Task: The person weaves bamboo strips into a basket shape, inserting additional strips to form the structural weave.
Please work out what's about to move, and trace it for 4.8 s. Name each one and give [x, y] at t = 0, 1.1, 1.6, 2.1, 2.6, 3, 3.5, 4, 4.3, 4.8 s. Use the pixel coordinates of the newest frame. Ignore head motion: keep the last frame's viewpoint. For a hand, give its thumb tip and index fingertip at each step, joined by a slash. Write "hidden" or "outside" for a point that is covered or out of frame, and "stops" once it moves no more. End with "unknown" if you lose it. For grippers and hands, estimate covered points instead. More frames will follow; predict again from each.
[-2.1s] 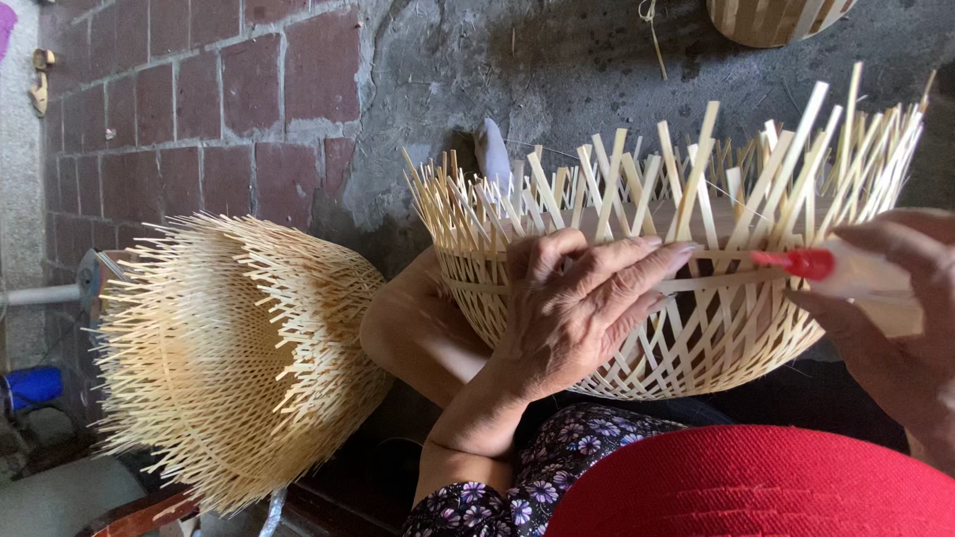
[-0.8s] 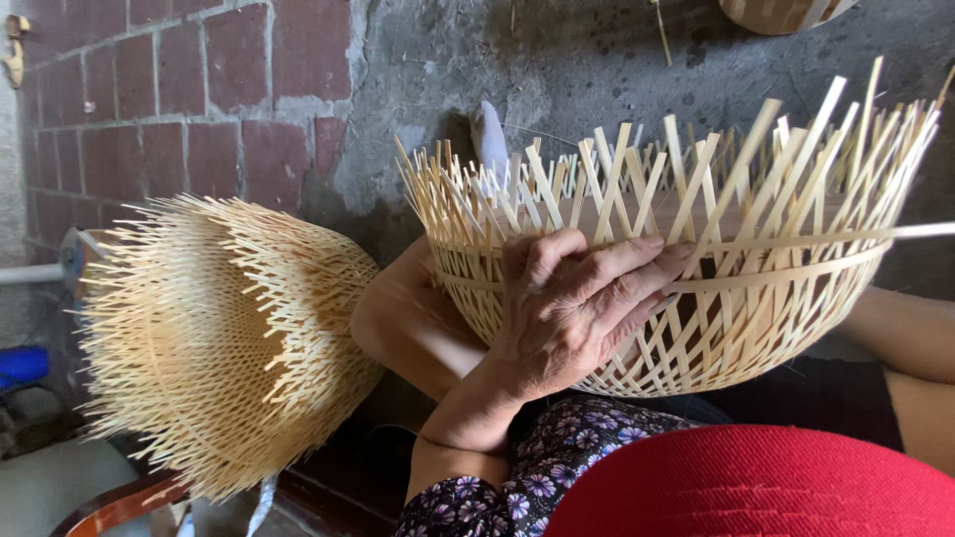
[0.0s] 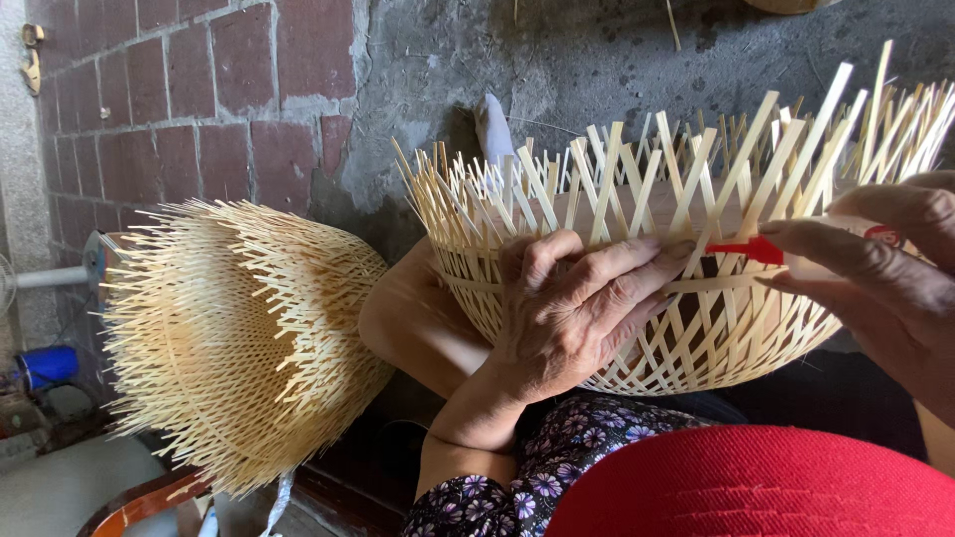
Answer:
woven bamboo basket: [679, 276] [687, 271] [685, 271] [679, 275] [677, 267] [671, 274] [666, 276] [666, 288] [657, 287] [655, 289]
glue bottle with red nozzle: [828, 249] [827, 249] [796, 236] [895, 238] hidden hidden hidden hidden hidden hidden
long thin bamboo strip: [716, 243] [731, 238] [703, 243] [737, 238] [837, 229] [831, 236] [818, 243] [949, 245] [948, 245] [926, 250]
right hand: [784, 301]/[768, 238] [799, 244]/[802, 240] [771, 245]/[788, 252] [772, 252]/[760, 219] [745, 234]/[741, 203] [736, 233]/[733, 199] [766, 298]/[768, 257] [700, 242]/[698, 203] [722, 225]/[719, 216] [667, 233]/[677, 227]

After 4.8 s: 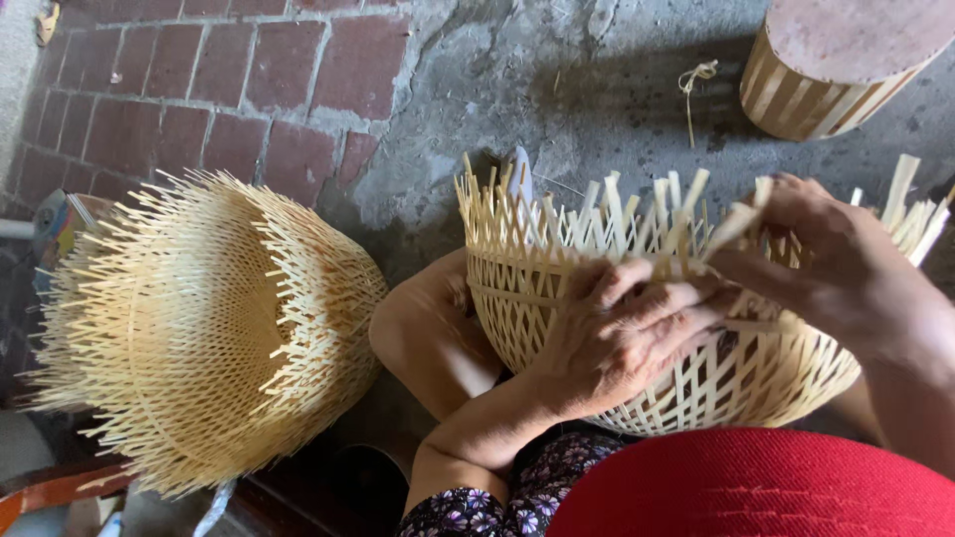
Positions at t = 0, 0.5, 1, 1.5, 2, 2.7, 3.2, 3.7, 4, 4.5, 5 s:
woven bamboo basket: [694, 316] [666, 298] [661, 311] [694, 300] [710, 300] [709, 305] [706, 304] [720, 299] [736, 294] [733, 294] [715, 301]
long thin bamboo strip: [949, 307] [932, 308] [916, 310] [895, 300] [914, 297] [890, 307] [856, 294] [860, 292] [838, 286] [833, 281] [800, 286]
left hand: [709, 334]/[730, 295] [692, 334]/[722, 297] [701, 341]/[709, 315] [706, 335]/[722, 291] [702, 319]/[720, 280] [704, 325]/[719, 284] [706, 328]/[722, 287] [708, 325]/[724, 288] [705, 311]/[717, 276] [711, 310]/[720, 277] [705, 315]/[714, 281]
right hand: [712, 268]/[718, 266] [696, 255]/[705, 237] [667, 252]/[691, 223] [870, 340]/[874, 332] [843, 281]/[859, 238] [862, 278]/[872, 254] [884, 332]/[892, 333] [876, 290]/[872, 295] [876, 282]/[881, 268] [823, 266]/[844, 277] [801, 262]/[807, 262]

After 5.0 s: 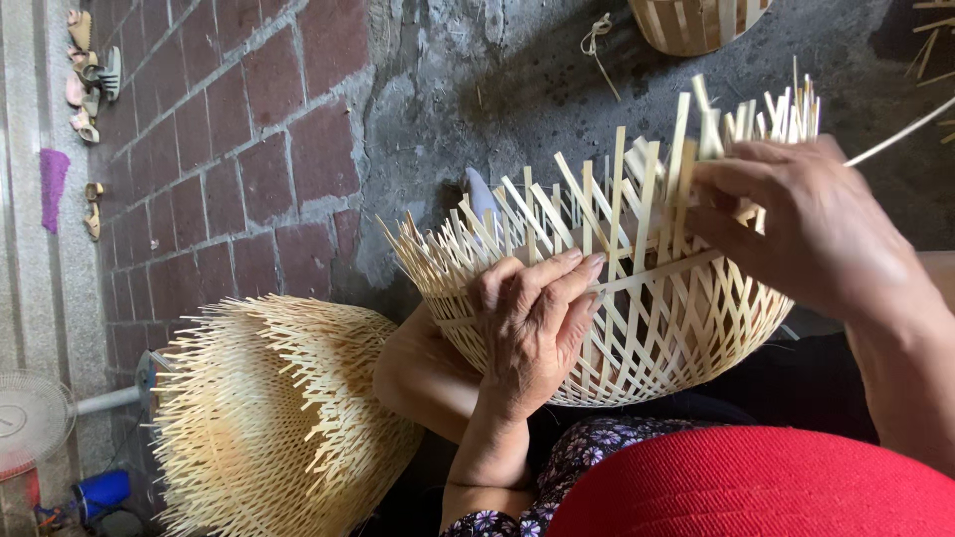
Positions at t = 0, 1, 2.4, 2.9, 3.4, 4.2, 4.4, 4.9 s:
woven bamboo basket: [615, 276] [608, 280] [613, 292] [601, 289] [624, 278] [603, 250] [616, 250] [636, 263]
long thin bamboo strip: [671, 242] [662, 245] [825, 194] [690, 240] [728, 232] [737, 144] [766, 150] [755, 186]
left hand: [603, 294]/[592, 263] [607, 298]/[596, 265] [615, 306]/[602, 275] [611, 300]/[588, 267] [609, 302]/[590, 261] [547, 255]/[520, 213] [558, 273]/[487, 202] [541, 301]/[472, 229]
right hand: [687, 210]/[695, 207] [703, 231]/[712, 206] [638, 247]/[647, 227] [755, 219]/[770, 199] [760, 217]/[785, 220] [774, 151]/[751, 157] [729, 138]/[712, 143] [739, 138]/[727, 133]

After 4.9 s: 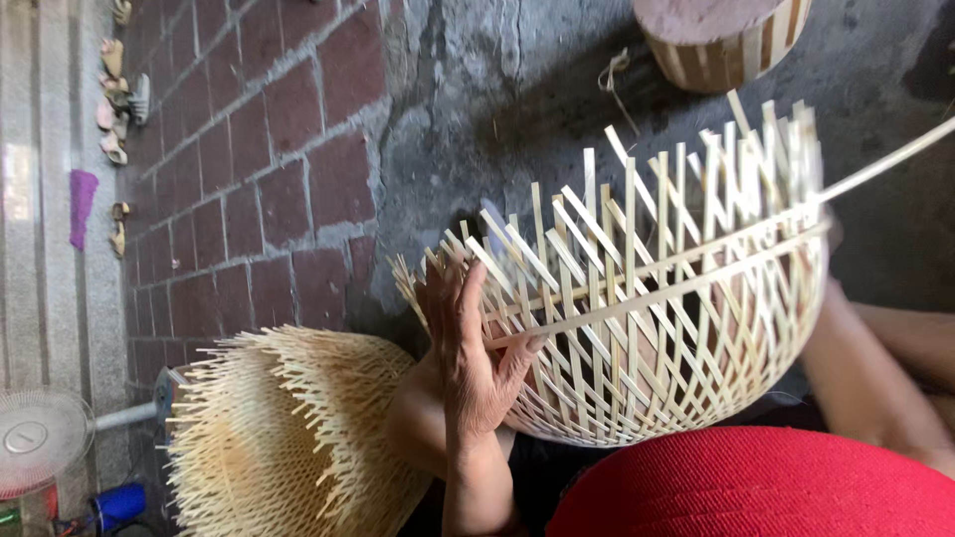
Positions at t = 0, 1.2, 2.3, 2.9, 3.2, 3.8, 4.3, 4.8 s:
woven bamboo basket: [634, 298] [644, 303] [593, 317] [592, 311] [610, 308] [613, 311] [602, 314] [600, 315]
long thin bamboo strip: [746, 231] [682, 268] [673, 285] [719, 250] [739, 243] [736, 250] [715, 257] [710, 263]
left hand: [540, 335]/[475, 264] [585, 320]/[537, 282] [571, 320]/[556, 296] [568, 321]/[556, 297] [562, 319]/[559, 296] stops
right hand: [733, 180]/[722, 173] [802, 258]/[801, 230] [656, 263]/[666, 246] [774, 259]/[789, 240] [709, 239]/[709, 229] [719, 228]/[719, 208] [653, 240]/[675, 226] [733, 252]/[731, 242]

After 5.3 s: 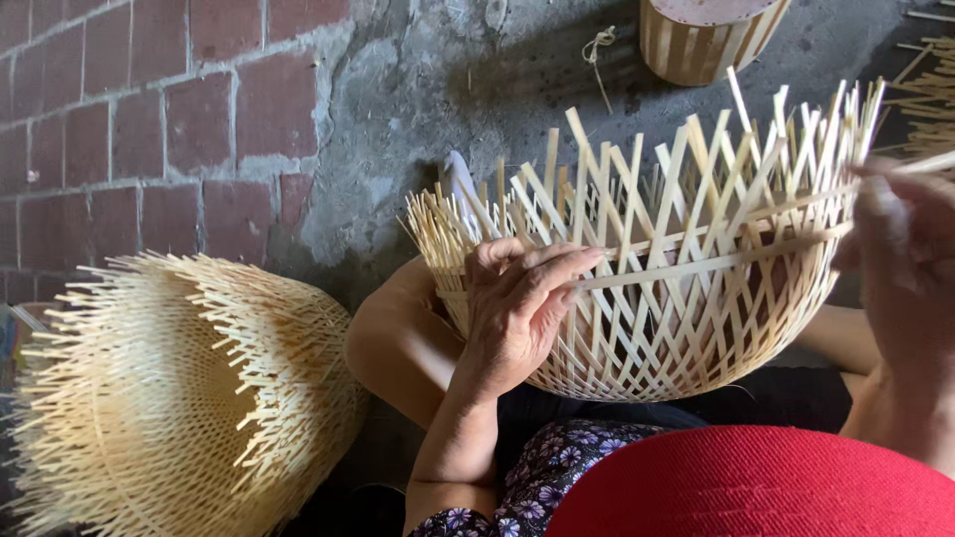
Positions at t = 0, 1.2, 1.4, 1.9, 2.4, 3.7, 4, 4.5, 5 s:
woven bamboo basket: [642, 268] [701, 248] [692, 255] [691, 252] [682, 257] [687, 264] [684, 267] [678, 258] [682, 253]
long thin bamboo strip: [783, 207] [810, 200] [769, 216] [762, 218] [814, 200] [826, 213] [821, 235] [756, 216] [738, 223]
left hand: [582, 281]/[594, 254] [593, 289]/[583, 250] [595, 285]/[585, 246] [590, 282]/[594, 254] [690, 253]/[717, 184] [691, 243]/[718, 183] [691, 253]/[712, 168] [663, 221]/[694, 160] [727, 399]/[702, 286]
right hand: [874, 195]/[857, 180] [806, 247]/[818, 238] [792, 216]/[804, 202] [761, 215]/[779, 192] [786, 229]/[817, 211] [757, 209]/[748, 194] [728, 214]/[728, 184] [766, 240]/[771, 217] [753, 218]/[763, 201]

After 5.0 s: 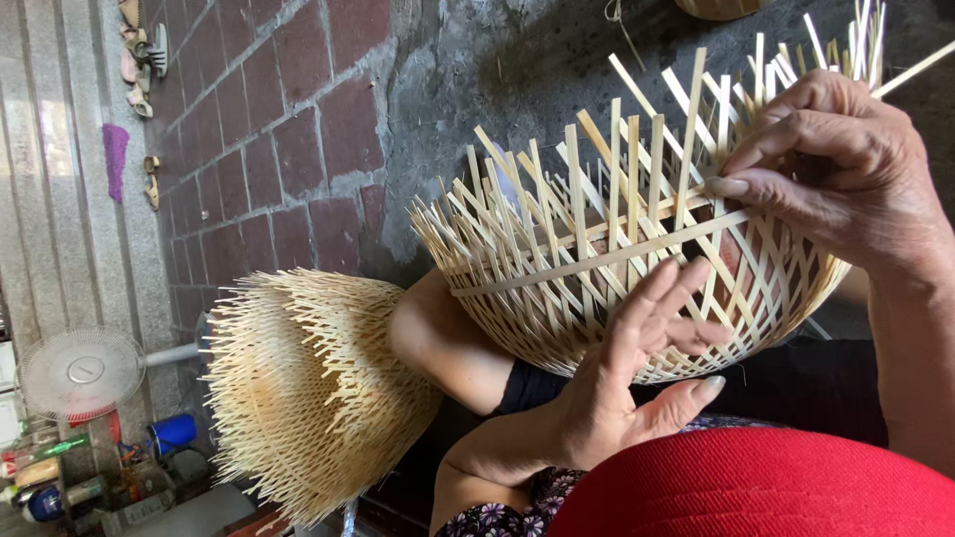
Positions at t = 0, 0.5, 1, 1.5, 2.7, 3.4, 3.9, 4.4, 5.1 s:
woven bamboo basket: [649, 239] [646, 235] [641, 245] [636, 246] [624, 255] [590, 270] [605, 263] [582, 273] [603, 255]
long thin bamboo strip: [716, 195] [711, 189] [705, 192] [703, 190] [702, 196] [665, 203] [862, 128] [678, 207] [864, 136]
left hand: [711, 390]/[659, 276] [682, 418]/[626, 281] [688, 412]/[628, 280] [684, 404]/[619, 276] [620, 281]/[584, 238] [619, 284]/[587, 240] [630, 282]/[606, 238] [644, 285]/[634, 236] [629, 273]/[650, 234]
right hand: [734, 188]/[740, 167] [726, 187]/[735, 173] [740, 197]/[755, 158] [723, 189]/[731, 183] [741, 182]/[747, 166] [683, 185]/[688, 170] [666, 170]/[666, 146] [685, 165]/[685, 159] [686, 157]/[687, 123]

